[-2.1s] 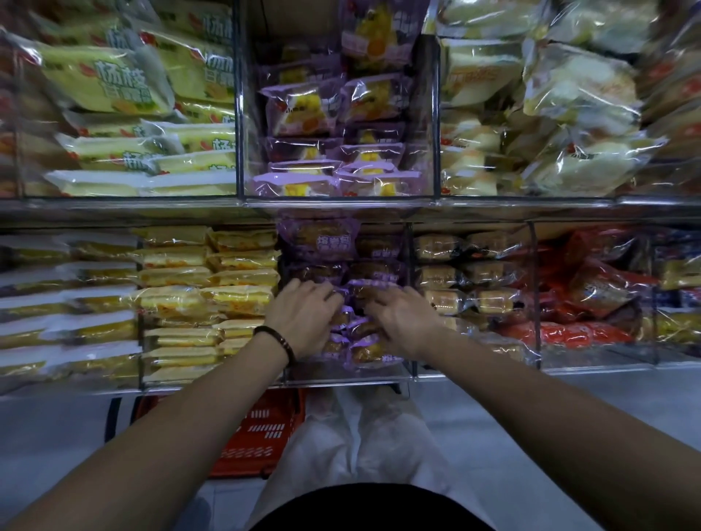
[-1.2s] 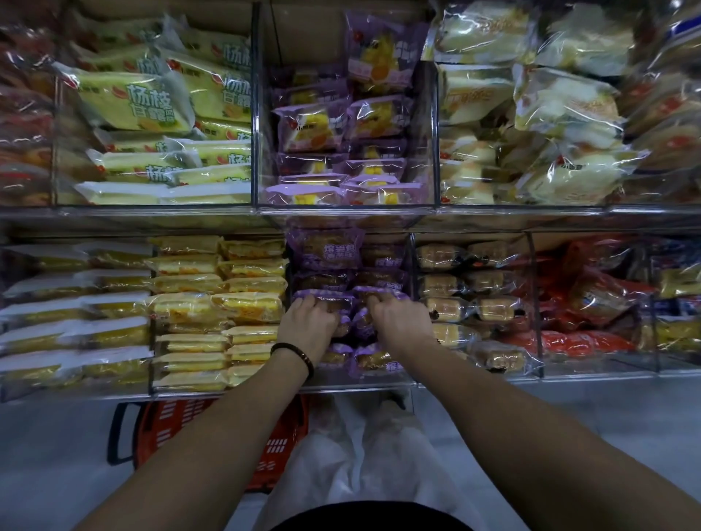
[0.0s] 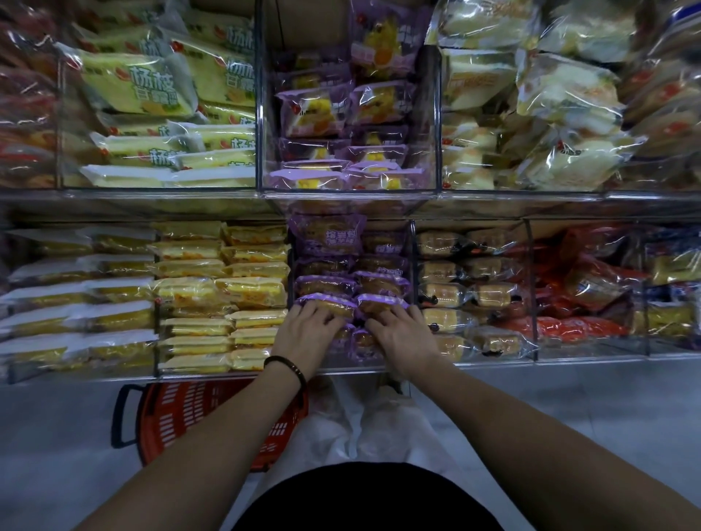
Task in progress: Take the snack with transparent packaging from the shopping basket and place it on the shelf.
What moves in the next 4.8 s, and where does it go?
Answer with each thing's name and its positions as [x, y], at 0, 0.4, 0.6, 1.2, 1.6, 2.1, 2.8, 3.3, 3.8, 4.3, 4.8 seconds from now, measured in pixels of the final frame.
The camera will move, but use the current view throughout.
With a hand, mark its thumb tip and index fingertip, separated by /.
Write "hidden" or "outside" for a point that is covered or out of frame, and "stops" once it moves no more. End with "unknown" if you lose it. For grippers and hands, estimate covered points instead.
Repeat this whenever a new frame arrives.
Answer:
purple-edged clear snack packet: [326, 234] [326, 234] [326, 234] [326, 234] [326, 234] [329, 240] [332, 332] [326, 353] [328, 352] [329, 353] hidden
left hand: [329, 336]/[341, 321] [323, 339]/[330, 327] [320, 338]/[324, 326] [328, 321]/[336, 309] [333, 330]/[339, 312] [300, 303]/[297, 302] [319, 344]/[329, 310] [316, 363]/[323, 335] [313, 358]/[319, 347] [314, 361]/[319, 347] [371, 360]/[342, 277]
right hand: [379, 350]/[373, 331] [388, 347]/[382, 315] [384, 335]/[378, 305] [383, 333]/[377, 302] [373, 323]/[379, 299] [338, 237]/[360, 231] [344, 331]/[343, 327] [339, 350]/[339, 344] [344, 356]/[341, 349] [345, 356]/[339, 342] [377, 336]/[385, 288]

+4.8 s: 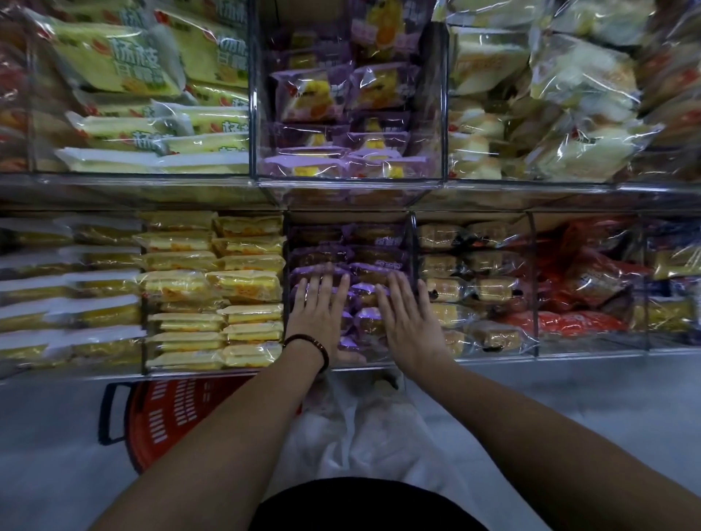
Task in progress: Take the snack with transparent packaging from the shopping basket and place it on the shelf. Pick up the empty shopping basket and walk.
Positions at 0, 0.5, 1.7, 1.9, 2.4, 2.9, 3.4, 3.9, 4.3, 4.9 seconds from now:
red plastic shopping basket: [210, 422] [210, 422] [210, 422] [210, 422] [210, 422] [210, 422] [217, 406] [255, 423] [324, 473] [394, 495]
left hand: [370, 356]/[340, 271] [381, 334]/[375, 271] [351, 368]/[355, 338] [297, 454]/[296, 419] outside [133, 516]/[136, 513] [140, 416]/[122, 410] [181, 428]/[171, 419] [258, 452]/[254, 445] [342, 474]/[344, 453]
right hand: [376, 331]/[385, 282] [381, 329]/[396, 282] [372, 398]/[371, 366] [353, 422]/[354, 390] [287, 501]/[294, 482] [186, 514]/[200, 500] [177, 482]/[188, 445] [198, 484]/[221, 460] [270, 507]/[289, 518] outside

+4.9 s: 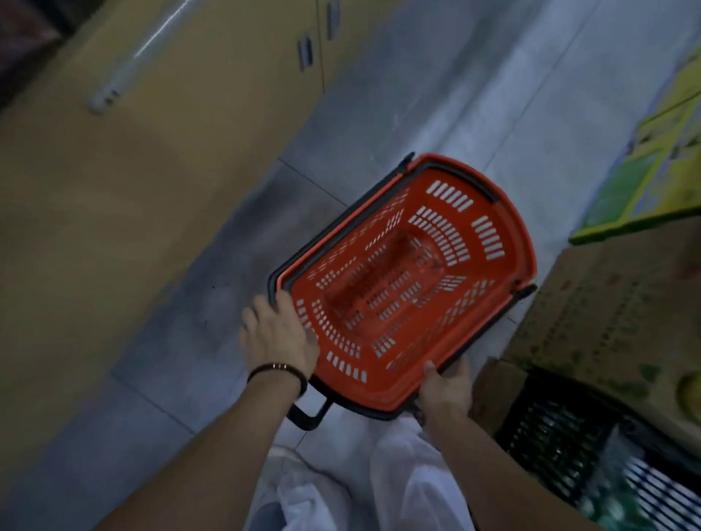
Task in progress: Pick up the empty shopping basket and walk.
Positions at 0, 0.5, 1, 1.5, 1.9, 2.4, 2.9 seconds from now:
red plastic shopping basket: [401, 285] [434, 223] [485, 139] [544, 59] outside outside outside
left hand: [311, 330]/[288, 308] [349, 209]/[349, 187] [416, 106]/[413, 87] [491, 9]/outside outside outside outside
right hand: [433, 366]/[451, 355] [488, 279]/[499, 269] [541, 186]/[561, 177] [599, 102]/[613, 101] [654, 19]/[669, 20] outside outside

